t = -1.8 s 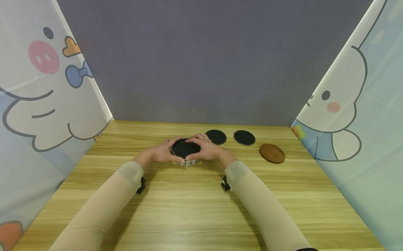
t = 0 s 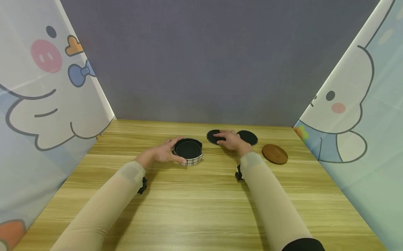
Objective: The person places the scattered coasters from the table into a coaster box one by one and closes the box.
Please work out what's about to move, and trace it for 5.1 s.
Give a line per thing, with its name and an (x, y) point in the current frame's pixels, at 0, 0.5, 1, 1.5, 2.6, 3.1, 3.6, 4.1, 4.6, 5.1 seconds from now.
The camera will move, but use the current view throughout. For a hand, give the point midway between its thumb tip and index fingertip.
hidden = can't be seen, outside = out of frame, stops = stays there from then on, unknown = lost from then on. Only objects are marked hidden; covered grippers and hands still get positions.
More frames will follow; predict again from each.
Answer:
black round coaster: (217, 137) (217, 140) (219, 148) (220, 151) (221, 156) (222, 157) (223, 152) (221, 149) (211, 149) (200, 149)
right hand: (216, 139) (216, 144) (219, 153) (219, 156) (218, 158) (220, 161) (221, 155) (218, 152) (208, 152) (197, 153)

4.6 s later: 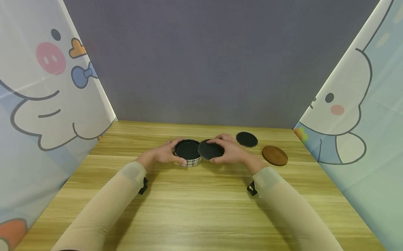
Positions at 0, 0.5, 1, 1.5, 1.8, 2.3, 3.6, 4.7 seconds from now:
black round coaster: (211, 149) (201, 150) (192, 148) (189, 149) stops
right hand: (208, 153) (197, 153) (189, 151) (186, 152) (186, 152) (187, 152) (192, 148) (248, 138)

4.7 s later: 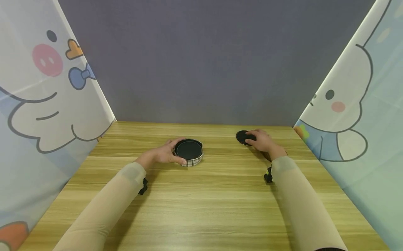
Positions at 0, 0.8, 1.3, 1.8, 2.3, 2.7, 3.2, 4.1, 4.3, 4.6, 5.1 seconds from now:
black round coaster: (246, 137) (245, 139) (240, 143) (237, 149) (233, 154) (231, 155) (230, 155) (228, 157) (227, 155) (224, 151) (217, 146)
right hand: (248, 137) (246, 139) (241, 145) (238, 151) (237, 157) (234, 159) (230, 160) (227, 162) (226, 159) (222, 154) (214, 150)

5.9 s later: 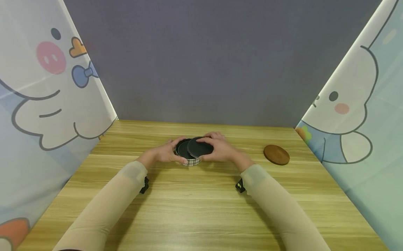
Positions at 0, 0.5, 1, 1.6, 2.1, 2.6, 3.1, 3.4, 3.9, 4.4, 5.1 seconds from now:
black round coaster: (200, 147) (190, 148) stops
brown wooden coaster: (276, 155) (276, 155) (276, 155) (276, 155) (276, 155) (276, 155) (276, 155) (276, 155) (276, 156) (265, 153) (227, 147)
right hand: (197, 151) (187, 152) (187, 152) (187, 152) (193, 149) (223, 153) (259, 149) (274, 151) (274, 156) (263, 156) (223, 149)

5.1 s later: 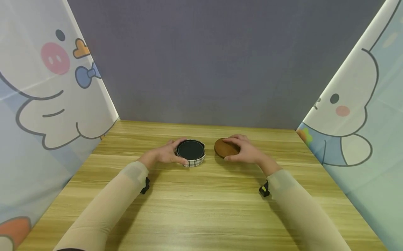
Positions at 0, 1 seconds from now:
brown wooden coaster: (227, 148) (194, 149)
right hand: (224, 150) (190, 151)

